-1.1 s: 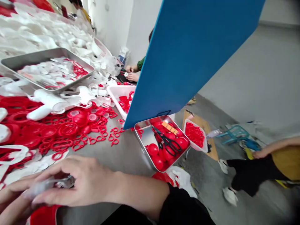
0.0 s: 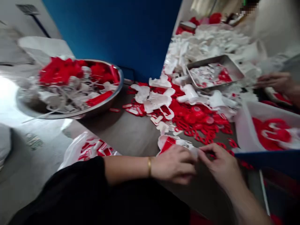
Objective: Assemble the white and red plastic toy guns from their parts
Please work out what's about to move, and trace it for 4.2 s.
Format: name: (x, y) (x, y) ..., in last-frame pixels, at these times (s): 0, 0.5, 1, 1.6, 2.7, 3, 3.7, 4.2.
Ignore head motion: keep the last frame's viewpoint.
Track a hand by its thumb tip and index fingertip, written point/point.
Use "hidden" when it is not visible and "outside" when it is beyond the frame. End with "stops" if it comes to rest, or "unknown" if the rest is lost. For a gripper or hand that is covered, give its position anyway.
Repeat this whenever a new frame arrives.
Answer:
white and red toy gun body: (172, 145) (184, 152) (185, 153) (185, 154) (182, 149) (182, 150) (183, 150) (174, 152)
small translucent plastic insert: (196, 153) (187, 158) (187, 157) (187, 158) (188, 158) (186, 158) (187, 159) (188, 161)
left hand: (196, 178)/(197, 170) (185, 161)/(191, 145) (184, 161)/(192, 145) (184, 160)/(191, 146) (179, 159)/(180, 157) (179, 159)/(181, 157) (177, 159)/(182, 157) (174, 126)/(179, 116)
right hand: (200, 151)/(202, 153) (191, 162)/(190, 161) (191, 163)/(189, 165) (191, 164)/(190, 166) (189, 164)/(188, 170) (186, 171)/(186, 175) (195, 168)/(195, 172) (201, 107)/(202, 106)

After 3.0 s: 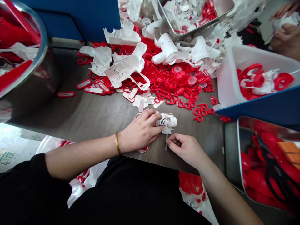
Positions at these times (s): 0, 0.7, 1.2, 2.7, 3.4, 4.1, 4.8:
white and red toy gun body: (162, 122) (163, 123) (152, 128) (151, 132) (150, 133) (155, 128) (154, 126)
white gun half shell: (127, 69) (127, 69) (127, 69) (162, 123) (160, 125) (162, 118) (161, 116)
left hand: (159, 133)/(162, 130) (157, 134)/(163, 129) (148, 97)/(152, 81) (159, 134)/(162, 111) (159, 134)/(155, 117) (163, 128)/(150, 115) (163, 128)/(150, 115)
right hand: (169, 141)/(169, 145) (177, 137)/(178, 139) (179, 64)/(181, 62) (168, 135)/(165, 113) (166, 133)/(162, 117) (179, 128)/(177, 121) (170, 124)/(169, 108)

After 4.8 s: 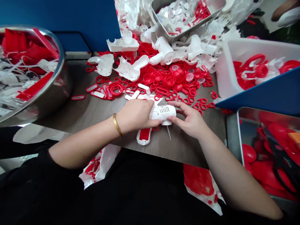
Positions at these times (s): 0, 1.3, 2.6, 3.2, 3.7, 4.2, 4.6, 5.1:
white and red toy gun body: (153, 120) (151, 122) (167, 148) (168, 157) (173, 152) (168, 147) (156, 151) (138, 132)
white gun half shell: (160, 112) (149, 116) (163, 152) (165, 162) (173, 159) (167, 153) (156, 152) hidden
left hand: (161, 122)/(149, 111) (154, 136)/(152, 111) (170, 166)/(167, 133) (171, 175)/(163, 149) (165, 172)/(168, 133) (172, 165)/(163, 137) (161, 159)/(158, 141) (135, 126)/(145, 109)
right hand: (167, 118)/(166, 104) (160, 151)/(156, 134) (166, 167)/(181, 128) (178, 175)/(184, 139) (196, 162)/(191, 127) (182, 143)/(181, 142) (172, 132)/(164, 125) (168, 83)/(168, 74)

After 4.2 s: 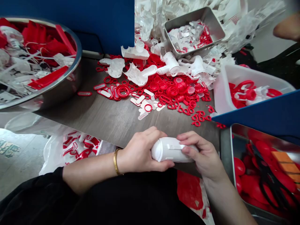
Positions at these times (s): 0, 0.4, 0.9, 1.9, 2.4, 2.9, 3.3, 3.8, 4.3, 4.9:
white and red toy gun body: (172, 151) (158, 153) (144, 134) (143, 133) (145, 145) (148, 149) (152, 148) (151, 147) (144, 141) (133, 126)
white gun half shell: (171, 156) (159, 155) hidden hidden hidden hidden hidden hidden hidden hidden
large red muzzle ring: hidden hidden (175, 89) (160, 120) (162, 126) (159, 119) (163, 118) (160, 128) (148, 118) (137, 105)
left hand: (174, 168)/(166, 141) (162, 162)/(159, 145) (143, 127)/(151, 113) (148, 140)/(151, 117) (155, 143)/(161, 119) (154, 123)/(160, 113) (156, 120)/(163, 114) (167, 151)/(161, 116) (146, 126)/(145, 106) (143, 124)/(137, 97)
right hand: (183, 149)/(182, 147) (175, 137)/(167, 131) (172, 92)/(173, 84) (165, 120)/(162, 98) (163, 136)/(158, 121) (156, 132)/(163, 115) (163, 127)/(166, 117) (161, 124)/(161, 127) (168, 108)/(164, 107) (167, 90)/(165, 88)

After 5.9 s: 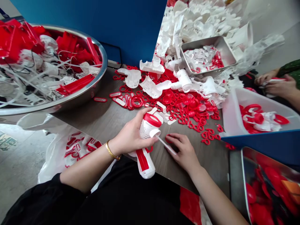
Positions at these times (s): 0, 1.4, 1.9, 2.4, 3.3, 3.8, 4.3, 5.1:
white and red toy gun body: (146, 139) (149, 162) (151, 150) (154, 145) (169, 153) (165, 153) (165, 149) (177, 160)
large red muzzle ring: (153, 120) hidden (138, 129) (138, 129) hidden hidden hidden hidden
small red handle cap: hidden hidden (196, 114) (180, 141) (188, 149) (183, 148) (187, 150) (198, 161)
left hand: (158, 139)/(152, 109) (155, 147)/(163, 133) (170, 171)/(172, 150) (176, 164)/(174, 142) (170, 164)/(177, 137) (171, 169)/(175, 146) (171, 161)/(176, 141) (183, 173)/(191, 148)
right hand: (169, 142)/(167, 136) (176, 137)/(169, 135) (190, 119)/(195, 115) (180, 145)/(176, 137) (188, 125)/(180, 126) (186, 134)/(185, 131) (198, 114)/(194, 108) unknown

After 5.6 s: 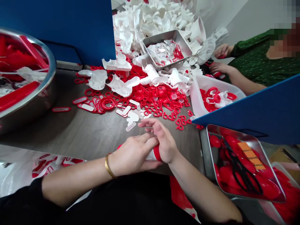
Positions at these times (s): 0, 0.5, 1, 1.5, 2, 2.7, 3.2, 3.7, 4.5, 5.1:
white and red toy gun body: (150, 154) (154, 151) (146, 146) (144, 145) (141, 145) (136, 142) (144, 145) (143, 144) stops
large red muzzle ring: hidden hidden (120, 154) (122, 147) (123, 141) (117, 142) hidden hidden hidden hidden
thin small red ring: hidden hidden (128, 159) (128, 158) (127, 156) (123, 151) hidden hidden (156, 150) (153, 150)
small red handle cap: (165, 153) (161, 159) (157, 164) (154, 167) (152, 167) (146, 162) (154, 166) (152, 167) (133, 163) (128, 166)
red domed rear cap: (157, 153) (159, 149) (154, 139) (155, 140) (155, 141) (150, 137) hidden hidden (136, 137) (131, 141)
red oval side plate: hidden hidden hidden hidden (142, 115) (140, 120) (148, 144) (148, 144) hidden hidden
red oval side plate: hidden hidden hidden hidden hidden hidden hidden hidden (86, 105) (122, 113)
left hand: (161, 160)/(162, 142) (163, 160)/(160, 141) (154, 150)/(154, 129) (138, 152)/(138, 130) (136, 140)/(135, 123) (137, 118)/(136, 127) (143, 154)/(139, 132) (144, 145)/(141, 134) (95, 111)/(100, 109) (121, 111)/(121, 117)
right hand: (163, 123)/(148, 122) (164, 117)/(148, 125) (166, 105)/(167, 105) (140, 132)/(137, 132) (140, 119)/(140, 116) (142, 115)/(144, 117) (149, 140)/(150, 144) (151, 144)/(153, 142) (148, 145)/(141, 128) (121, 106)/(123, 110)

